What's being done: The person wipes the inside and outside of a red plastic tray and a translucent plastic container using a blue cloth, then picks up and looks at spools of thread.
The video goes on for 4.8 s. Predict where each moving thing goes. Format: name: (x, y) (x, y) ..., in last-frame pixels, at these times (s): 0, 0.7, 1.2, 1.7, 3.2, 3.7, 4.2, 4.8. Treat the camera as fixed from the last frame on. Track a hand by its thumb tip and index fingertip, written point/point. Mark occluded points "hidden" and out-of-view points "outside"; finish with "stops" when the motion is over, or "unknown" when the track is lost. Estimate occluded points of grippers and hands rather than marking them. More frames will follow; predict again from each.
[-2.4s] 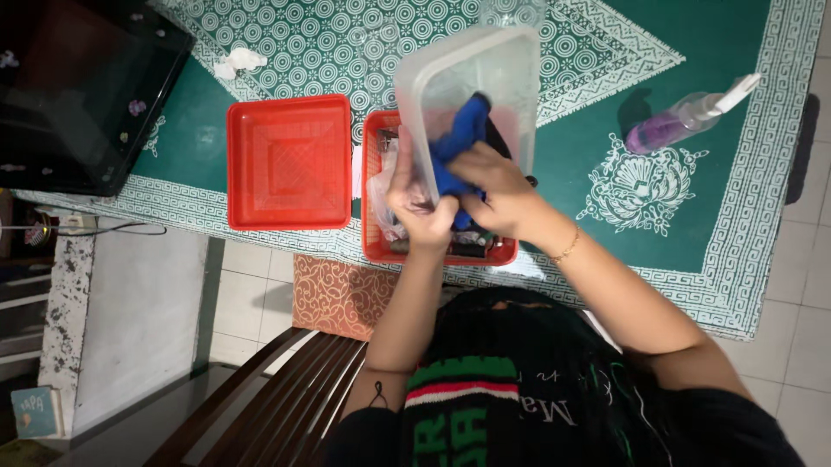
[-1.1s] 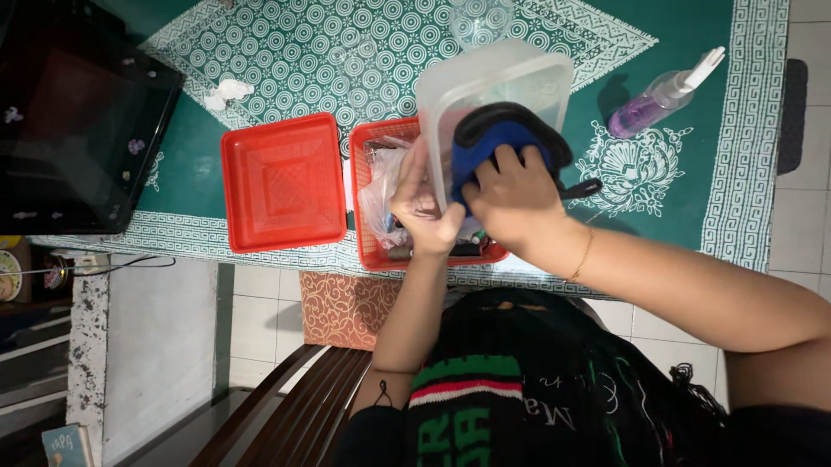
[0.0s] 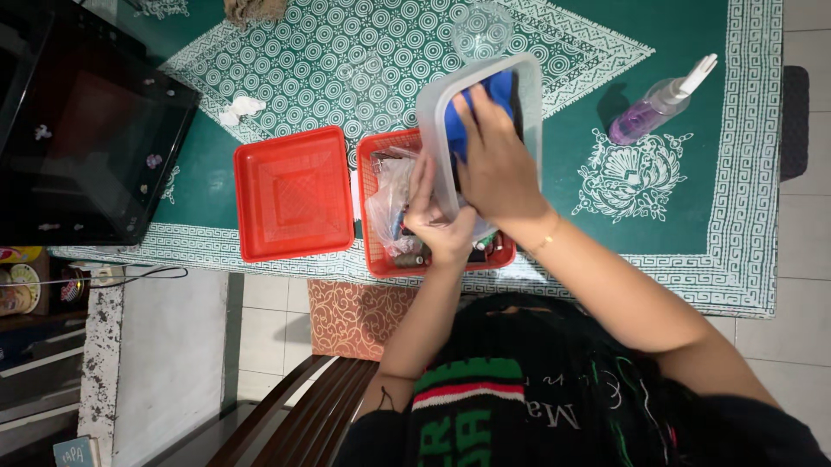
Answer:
translucent plastic container: (480, 140) (506, 139) (492, 149) (494, 157) (510, 160) (491, 159) (523, 144) (504, 194)
blue cloth with black trim: (480, 114) (509, 117) (484, 169) (499, 122) (495, 177) (489, 128) (509, 214) (651, 119)
left hand: (461, 206)/(432, 158) (468, 205)/(443, 152) (460, 207)/(441, 158) (470, 210)/(448, 161) (473, 204)/(461, 162) (458, 203)/(444, 160) (476, 185)/(468, 135) (481, 203)/(472, 200)
right hand: (463, 158)/(462, 106) (500, 150)/(505, 104) (484, 215)/(478, 205) (486, 154)/(483, 128) (497, 214)/(491, 208) (486, 155)/(474, 127) (537, 253)/(535, 231) (587, 199)/(605, 136)

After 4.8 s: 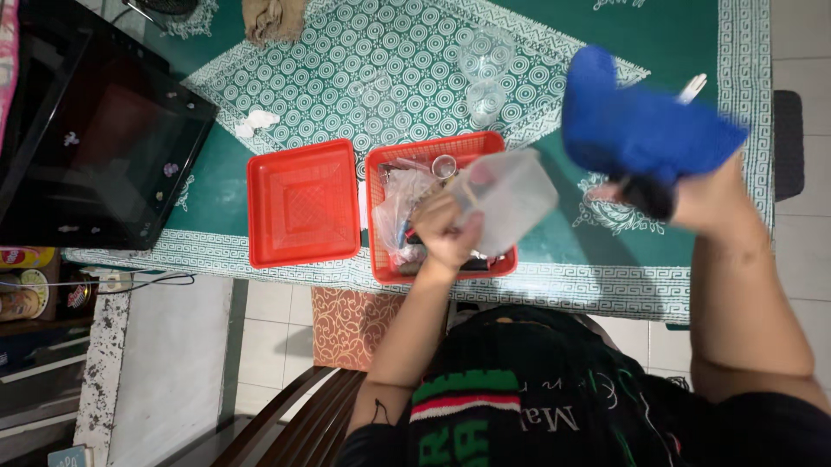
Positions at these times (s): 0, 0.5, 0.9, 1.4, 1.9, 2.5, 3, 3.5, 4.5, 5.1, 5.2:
translucent plastic container: (504, 201) (488, 211) (498, 183) (485, 177) (467, 172) (446, 167) (462, 163) (462, 194) (464, 171) (474, 174) (468, 177)
blue cloth with black trim: (643, 130) (511, 178) (495, 215) (516, 139) (609, 133) (589, 158) (568, 180) (542, 192) (462, 221) (462, 216) (470, 221)
left hand: (482, 209)/(473, 207) (453, 209)/(460, 226) (404, 192)/(437, 166) (424, 187)/(460, 176) (379, 178)/(410, 145) (358, 182)/(387, 148) (392, 163)/(413, 138) (428, 155)/(460, 128) (459, 201)/(412, 159) (476, 213)/(431, 183) (473, 214)/(424, 182)
right hand: (582, 205)/(599, 146) (506, 214)/(508, 199) (484, 253)/(475, 234) (519, 169)/(518, 128) (568, 151)/(572, 119) (558, 187)/(582, 163) (529, 204)/(566, 172) (519, 259)/(509, 195) (476, 243)/(457, 225) (477, 241)/(470, 224) (468, 238)/(474, 232)

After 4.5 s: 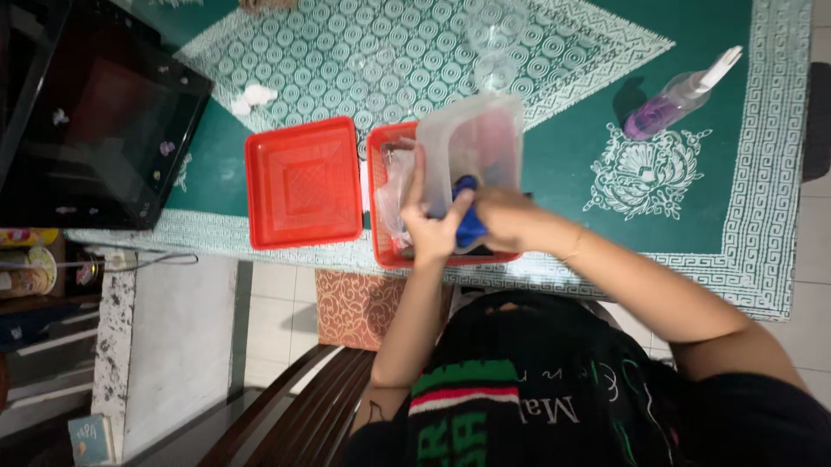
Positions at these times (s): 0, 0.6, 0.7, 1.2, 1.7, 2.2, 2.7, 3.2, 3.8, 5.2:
translucent plastic container: (470, 162) (480, 165) (474, 169) (473, 174) (475, 171) (483, 171) (474, 164) (489, 170) (448, 166) (488, 173)
blue cloth with black trim: (467, 214) (467, 208) (475, 213) (461, 149) (477, 146) (498, 140) (484, 210) (484, 154) (458, 206) (502, 221)
left hand: (465, 194)/(415, 150) (482, 207)/(435, 175) (479, 207)/(428, 174) (457, 194)/(414, 156) (468, 198)/(424, 154) (475, 202)/(429, 161) (476, 201)/(436, 169) (475, 205)/(430, 162) (441, 206)/(399, 171) (474, 208)/(436, 167)
right hand: (482, 237)/(462, 218) (483, 234)/(475, 216) (474, 231)/(480, 224) (461, 188)/(455, 161) (470, 164)/(462, 127) (485, 165)/(477, 123) (484, 239)/(480, 224) (475, 190)/(467, 145) (470, 236)/(460, 213) (510, 227)/(494, 204)

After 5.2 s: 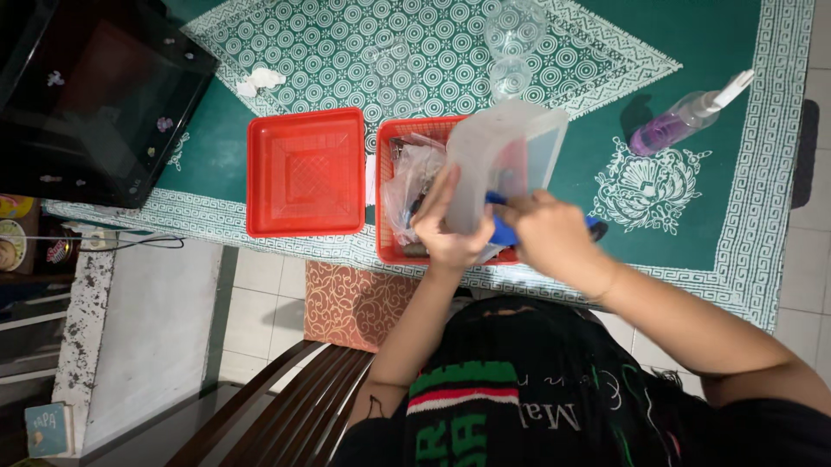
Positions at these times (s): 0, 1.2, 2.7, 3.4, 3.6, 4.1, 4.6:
translucent plastic container: (501, 171) (499, 166) (481, 181) (483, 185) (490, 184) (439, 207) (551, 217)
blue cloth with black trim: (509, 221) (480, 205) (492, 150) (489, 185) (493, 219) (639, 198) (642, 241)
left hand: (483, 205)/(449, 161) (496, 216)/(464, 182) (470, 196)/(435, 158) (476, 201)/(444, 167) (481, 219)/(452, 185) (396, 215)/(395, 196) (490, 230)/(480, 202)
right hand: (516, 227)/(502, 203) (485, 242)/(472, 216) (476, 165)/(476, 137) (486, 214)/(487, 193) (481, 248)/(490, 236) (629, 228)/(667, 187) (578, 220)/(570, 186)

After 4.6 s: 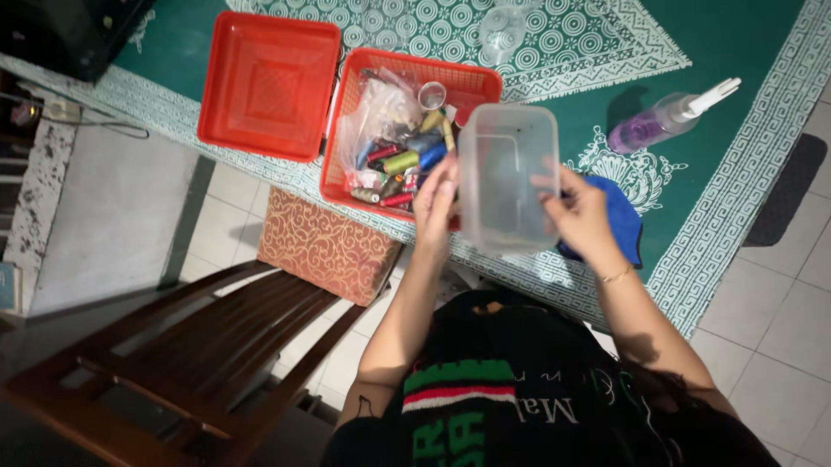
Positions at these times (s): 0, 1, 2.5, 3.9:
translucent plastic container: (509, 178) (520, 127) stops
olive green thread spool: (401, 162) (409, 165) (453, 120) (468, 169)
left hand: (450, 182)/(449, 152) (361, 178)/(354, 162) (443, 150)/(439, 109) (452, 179)/(461, 151)
right hand: (545, 198)/(546, 161) (419, 181)/(409, 156) (506, 148)/(493, 152) (489, 157)/(483, 162)

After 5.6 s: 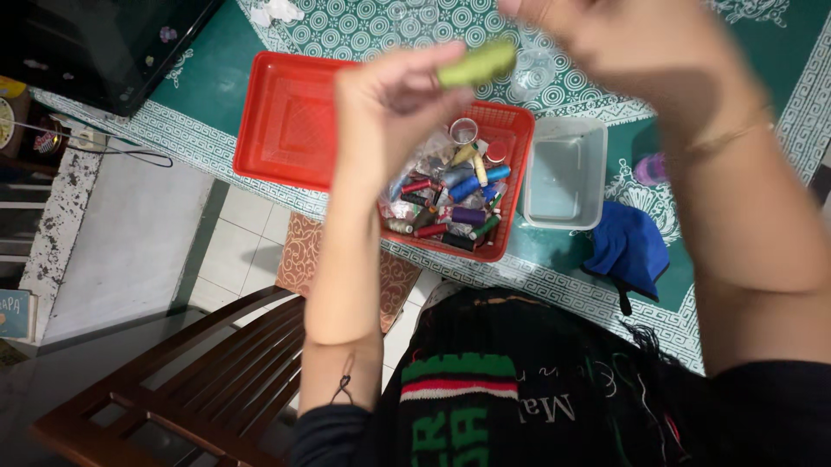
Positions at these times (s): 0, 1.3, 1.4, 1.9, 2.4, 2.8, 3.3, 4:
olive green thread spool: (476, 65) (482, 180) (482, 190) (490, 193) (467, 160) (488, 210) (477, 185) (486, 177)
left hand: (463, 93)/(457, 49) (465, 191)/(466, 169) (462, 196)/(468, 175) (484, 209)/(480, 184) (461, 182)/(448, 159) (469, 216)/(476, 196) (462, 195)/(463, 172) (477, 196)/(469, 170)
right hand: (499, 15)/(510, 15) (501, 209)/(497, 209) (506, 207)/(500, 211) (504, 189)/(506, 189) (491, 207)/(486, 201) (507, 195)/(507, 205) (497, 217)/(488, 219) (501, 201)/(501, 189)

